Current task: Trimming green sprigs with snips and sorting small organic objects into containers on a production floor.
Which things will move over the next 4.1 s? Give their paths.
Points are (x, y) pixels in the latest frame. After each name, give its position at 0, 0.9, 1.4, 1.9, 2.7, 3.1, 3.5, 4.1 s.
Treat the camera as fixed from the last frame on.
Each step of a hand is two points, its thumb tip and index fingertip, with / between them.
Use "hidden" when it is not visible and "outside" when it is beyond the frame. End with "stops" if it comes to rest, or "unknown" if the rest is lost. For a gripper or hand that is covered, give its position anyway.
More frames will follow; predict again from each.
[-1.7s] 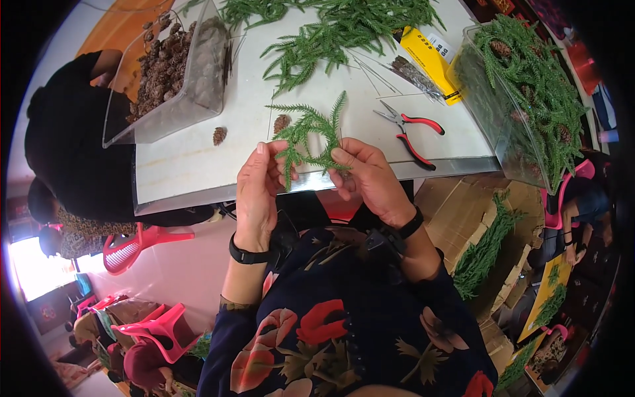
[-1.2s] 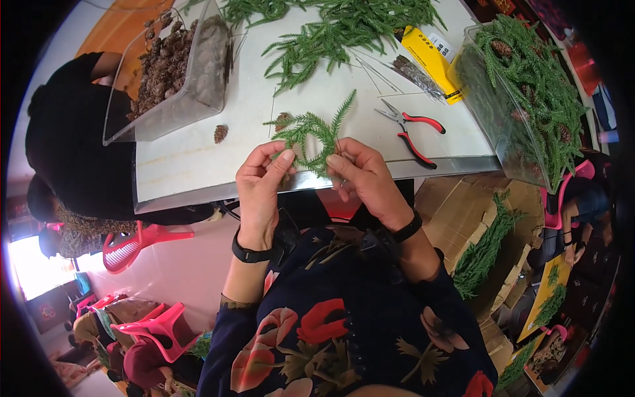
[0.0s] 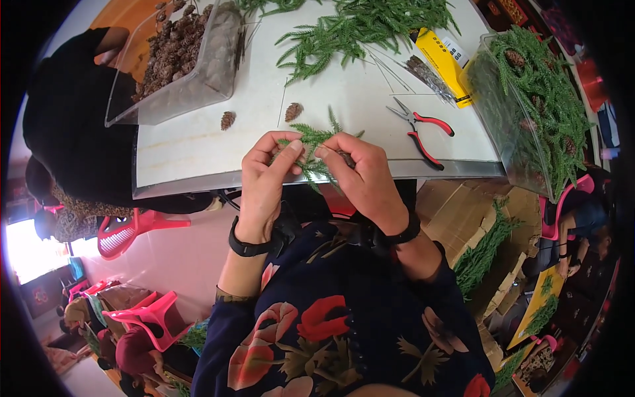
small green sprig wreath: (316, 151) (318, 151) (321, 153) (323, 158) (331, 161) stops
left hand: (297, 146)/(300, 138) (294, 141)/(303, 138) (297, 141)/(308, 138) (301, 149)/(313, 146) (307, 154)/(317, 148) (309, 154)/(319, 149) (316, 162)/(320, 153) (322, 156)/(321, 156)
right hand: (325, 150)/(326, 153) (340, 143)/(337, 139) (343, 155)/(335, 146) (339, 163)/(334, 149) (353, 166)/(354, 158) (353, 166)/(346, 167) (339, 177)/(338, 178) (332, 183)/(335, 183)

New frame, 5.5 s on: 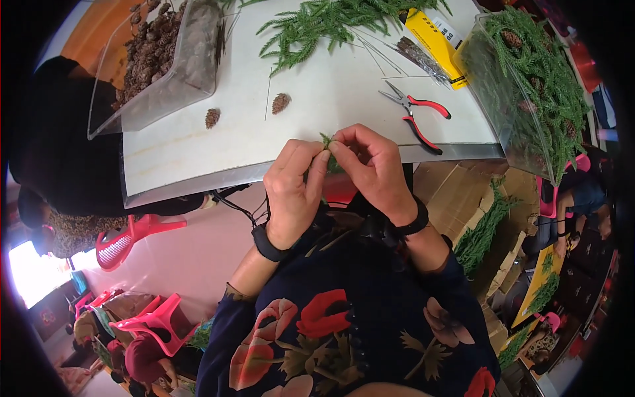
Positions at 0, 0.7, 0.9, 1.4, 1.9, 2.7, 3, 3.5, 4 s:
small green sprig wreath: (327, 159) (324, 165) (325, 165) (312, 182) (317, 197) (328, 175) (335, 191) (337, 191) (325, 198)
left hand: (323, 155)/(321, 150) (308, 154)/(308, 159) (309, 152)/(310, 159) (304, 164)/(309, 167) (313, 184)/(316, 181) (323, 163)/(325, 163) (326, 175)/(328, 174) (332, 182)/(330, 180) (326, 181)/(329, 181)
right hand: (333, 150)/(334, 148) (395, 134)/(398, 109) (405, 129)/(403, 110) (325, 153)/(318, 147) (323, 180)/(322, 170) (344, 168)/(341, 154) (352, 163)/(340, 153) (355, 176)/(340, 167) (361, 174)/(339, 171)

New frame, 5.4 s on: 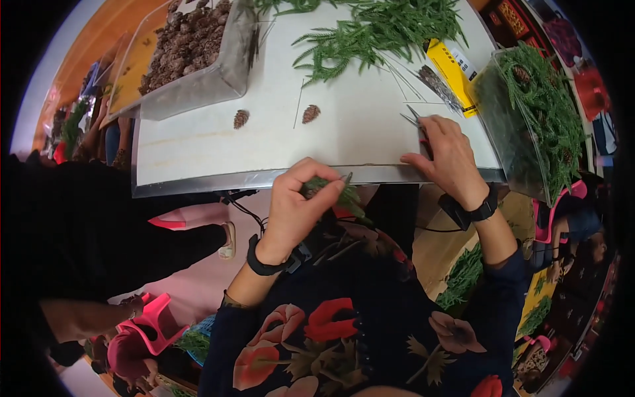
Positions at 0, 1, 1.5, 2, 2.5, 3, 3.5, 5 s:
small green sprig wreath: (333, 193) (344, 190) (342, 196) (345, 201) (332, 199) (321, 182) (330, 185) (329, 191)
red-and-black needle-nose pliers: (423, 131) (384, 177) (375, 178) (417, 142) (422, 140) (362, 186) (367, 186) (371, 188)
left hand: (337, 187)/(337, 184) (336, 174)/(337, 170) (329, 174)/(332, 170) (348, 184)/(350, 183) (333, 181)/(333, 179) (321, 171)/(320, 168) (330, 175)/(327, 169) (326, 172)/(329, 169)
right hand: (411, 154)/(419, 129) (391, 184)/(392, 164) (379, 189)/(372, 167) (415, 159)/(421, 136) (413, 152)/(420, 133) (360, 208)/(372, 185) (363, 210)/(370, 185) (367, 209)/(371, 191)

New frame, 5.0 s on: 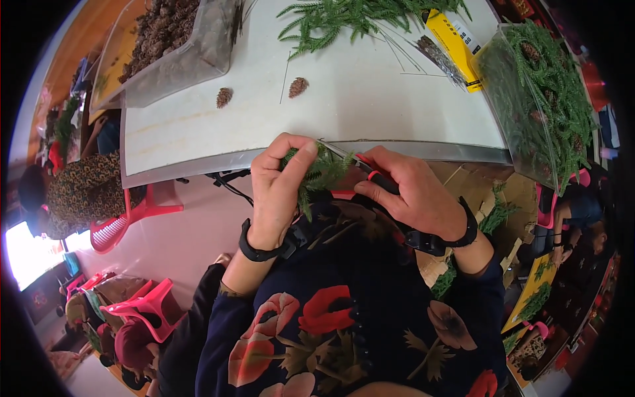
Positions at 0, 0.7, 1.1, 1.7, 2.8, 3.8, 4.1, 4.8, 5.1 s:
small green sprig wreath: (319, 171) (340, 176) (334, 164) (327, 154) (338, 158) (324, 164) (322, 163) (334, 169) (328, 162)
red-and-black needle-nose pliers: (364, 167) (379, 158) (358, 144) (375, 156) (386, 149) (369, 148) (366, 151) (372, 141) (380, 141)
left hand: (314, 150)/(317, 146) (338, 152)/(338, 151) (327, 143)/(328, 137) (323, 142)/(325, 135) (330, 144)/(331, 137) (321, 146)/(319, 141) (318, 147)/(316, 142) (326, 149)/(330, 144) (323, 145)/(324, 141)
right hand: (361, 190)/(365, 170) (410, 157)/(395, 131) (401, 142)/(373, 114) (381, 178)/(374, 145) (387, 174)/(382, 139) (390, 163)/(380, 126) (391, 161)/(378, 127) (410, 144)/(384, 117) (393, 162)/(382, 121)

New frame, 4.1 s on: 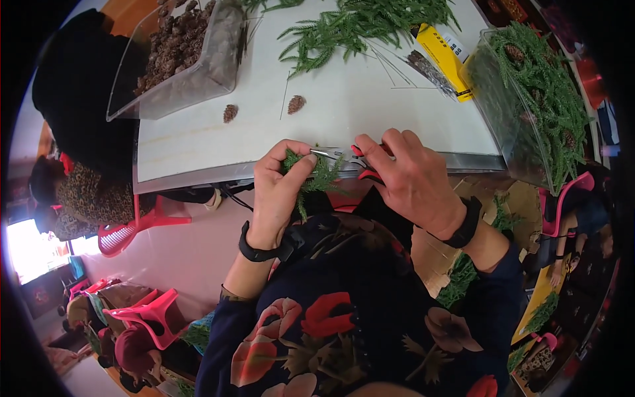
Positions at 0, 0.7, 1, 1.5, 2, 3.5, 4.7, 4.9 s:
small green sprig wreath: (316, 173) (327, 178) (322, 172) (318, 172) (317, 172) (329, 177) (333, 186) (332, 188)
red-and-black needle-nose pliers: (356, 161) (360, 150) (369, 151) (359, 171) (359, 172) (369, 173) (375, 183) (374, 185)
left hand: (313, 158)/(311, 154) (320, 160)/(323, 155) (317, 156)/(318, 153) (313, 153)/(313, 153) (312, 151)/(312, 148) (325, 157)/(324, 156) (328, 167)/(331, 164) (329, 170)/(332, 167)
right hand: (381, 171)/(366, 138) (397, 153)/(368, 127) (382, 170)/(370, 132) (360, 191)/(349, 165) (357, 194)/(344, 171) (363, 197)/(359, 184) (377, 215)/(361, 183) (375, 214)/(363, 188)

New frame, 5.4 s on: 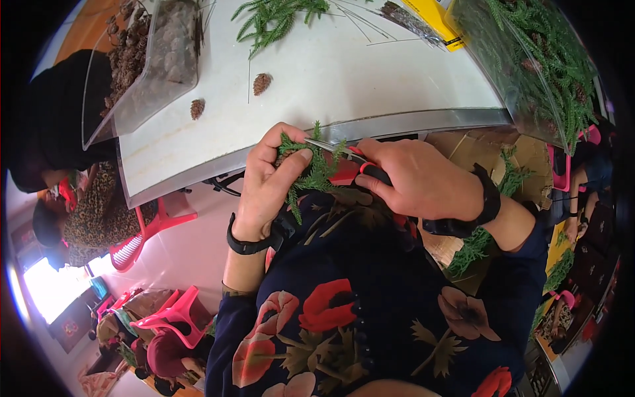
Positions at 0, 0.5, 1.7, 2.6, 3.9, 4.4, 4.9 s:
small green sprig wreath: (313, 167) (311, 166) (306, 180) (308, 176) (314, 180) (311, 178) (308, 152)
red-and-black needle-nose pliers: (355, 160) (352, 158) (348, 148) (351, 150) (357, 148) (358, 151) (388, 78)
left hand: (308, 153)/(308, 143) (306, 152)/(305, 142) (299, 151)/(302, 145) (302, 156)/(306, 147) (316, 168)/(318, 160) (311, 161)/(311, 156) (303, 131)/(303, 126)
right hand: (366, 186)/(364, 157) (356, 185)/(360, 164) (363, 167)/(353, 137) (367, 168)/(356, 141) (375, 157)/(351, 141) (363, 157)/(347, 137) (376, 97)/(371, 87)

